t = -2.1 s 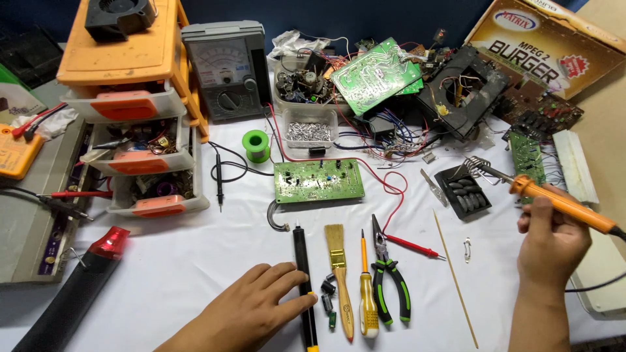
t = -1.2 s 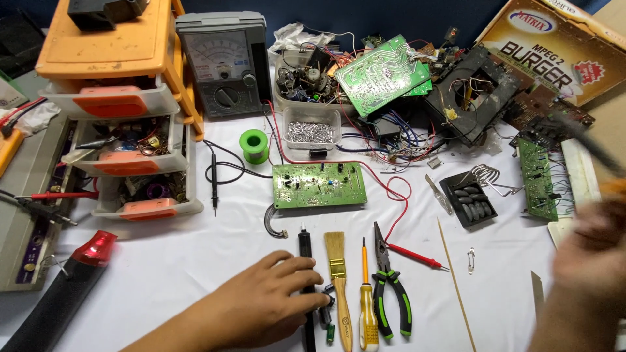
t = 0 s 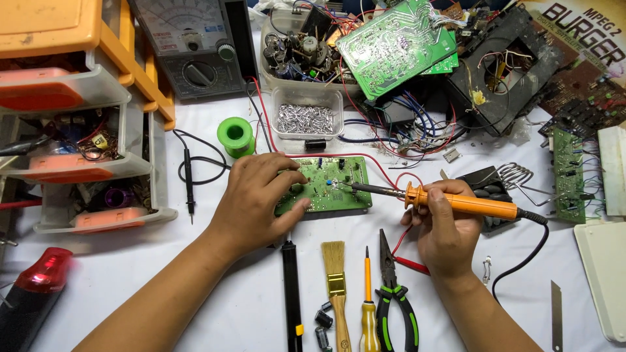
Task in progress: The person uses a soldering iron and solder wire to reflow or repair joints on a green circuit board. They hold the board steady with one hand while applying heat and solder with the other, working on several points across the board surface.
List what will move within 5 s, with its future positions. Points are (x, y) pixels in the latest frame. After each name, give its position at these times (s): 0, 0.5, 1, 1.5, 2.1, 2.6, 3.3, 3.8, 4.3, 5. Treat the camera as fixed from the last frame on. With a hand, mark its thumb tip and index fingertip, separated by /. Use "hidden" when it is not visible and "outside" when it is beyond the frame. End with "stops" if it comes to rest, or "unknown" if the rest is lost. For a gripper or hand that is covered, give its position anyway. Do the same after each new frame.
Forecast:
left hand: (305, 201)/(304, 181) (313, 214)/(307, 166) stops
right hand: (436, 191)/(425, 191) (425, 194)/(417, 196) (425, 195)/(417, 198) (423, 196)/(416, 200) (422, 196)/(415, 200) (422, 196)/(416, 200) (427, 193)/(420, 197) stops

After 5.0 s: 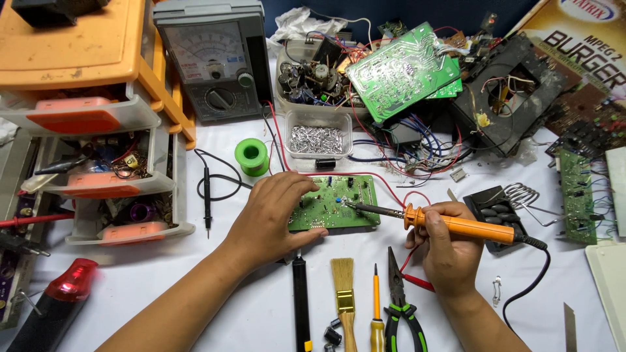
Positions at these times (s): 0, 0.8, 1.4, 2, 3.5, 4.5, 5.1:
orange soldering iron: (452, 224) (488, 187) (487, 127) (436, 187) (435, 199) stops
green circuit board with a small blue component: (330, 202) (324, 202) (319, 201) (309, 198) stops
left hand: (324, 233)/(316, 189) (319, 228)/(313, 181) (312, 227)/(301, 165) (303, 223)/(293, 159) stops
right hand: (432, 212)/(427, 214) (472, 173)/(464, 177) (474, 108)/(462, 117) (419, 177)/(412, 178) (414, 189)/(406, 190) stops

